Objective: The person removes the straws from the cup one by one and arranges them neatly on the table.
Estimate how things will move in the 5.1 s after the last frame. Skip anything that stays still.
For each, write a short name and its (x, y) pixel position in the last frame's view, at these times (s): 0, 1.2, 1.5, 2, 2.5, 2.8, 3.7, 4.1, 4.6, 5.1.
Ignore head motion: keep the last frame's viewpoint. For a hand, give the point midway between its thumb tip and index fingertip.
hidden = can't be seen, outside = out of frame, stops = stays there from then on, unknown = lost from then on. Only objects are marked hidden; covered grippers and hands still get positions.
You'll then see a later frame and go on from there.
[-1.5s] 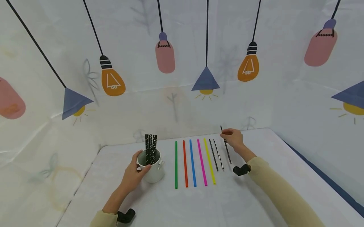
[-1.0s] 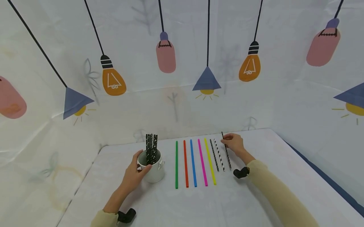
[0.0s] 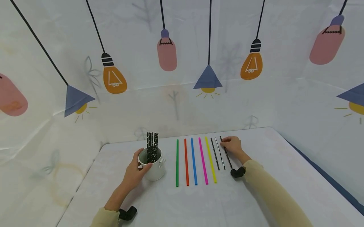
right hand: (223, 143) (223, 144) (223, 144) (223, 144) (223, 144) (223, 144) (224, 142) (210, 139) (179, 139) (158, 141)

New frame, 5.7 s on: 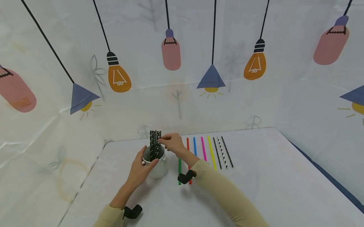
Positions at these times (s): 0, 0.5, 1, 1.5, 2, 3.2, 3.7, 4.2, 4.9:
black straw with small white dots: (159, 145) (167, 139) (184, 131) (212, 131) (229, 135) (234, 150) stops
right hand: (158, 140) (167, 128) (187, 116) (213, 116) (231, 123) (232, 142) (232, 144) stops

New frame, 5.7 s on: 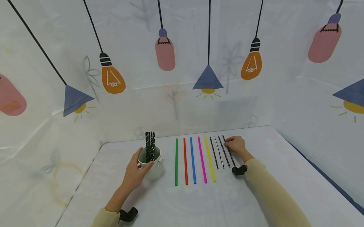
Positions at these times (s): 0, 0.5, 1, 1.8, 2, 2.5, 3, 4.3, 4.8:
right hand: (227, 143) (227, 144) (227, 143) (227, 140) (221, 137) (191, 134) (162, 138) (151, 144) (151, 142)

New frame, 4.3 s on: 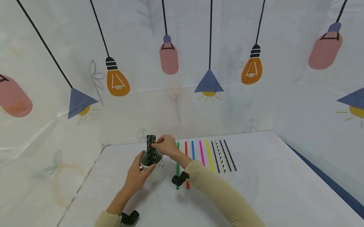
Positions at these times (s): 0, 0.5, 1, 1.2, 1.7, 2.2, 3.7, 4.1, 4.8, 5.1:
black straw with bold white marks: (154, 149) (153, 149) (159, 140) (169, 132) (206, 132) (225, 137) (235, 154) stops
right hand: (153, 146) (153, 144) (158, 129) (170, 119) (206, 116) (225, 126) (234, 146) stops

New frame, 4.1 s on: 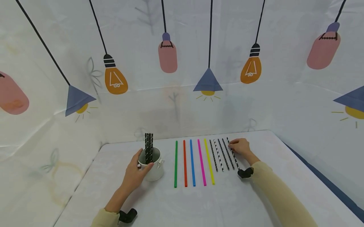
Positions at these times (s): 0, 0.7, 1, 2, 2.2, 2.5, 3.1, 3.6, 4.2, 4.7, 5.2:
black straw with white spots: hidden hidden hidden hidden hidden hidden hidden hidden (155, 148) (156, 148) (163, 136)
right hand: (232, 146) (232, 146) (232, 147) (231, 146) (232, 146) (232, 146) (206, 139) (171, 140) (154, 141) (155, 141) (166, 125)

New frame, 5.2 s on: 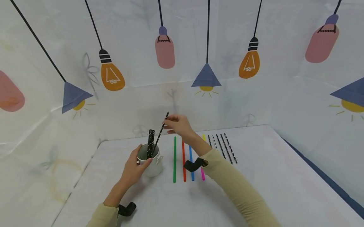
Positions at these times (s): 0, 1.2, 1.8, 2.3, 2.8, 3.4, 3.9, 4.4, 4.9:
black straw with white spots: (161, 132) (219, 127) (231, 135) (236, 142) (237, 146) stops
right hand: (164, 121) (223, 112) (233, 124) (235, 131) (235, 136) (233, 139) stops

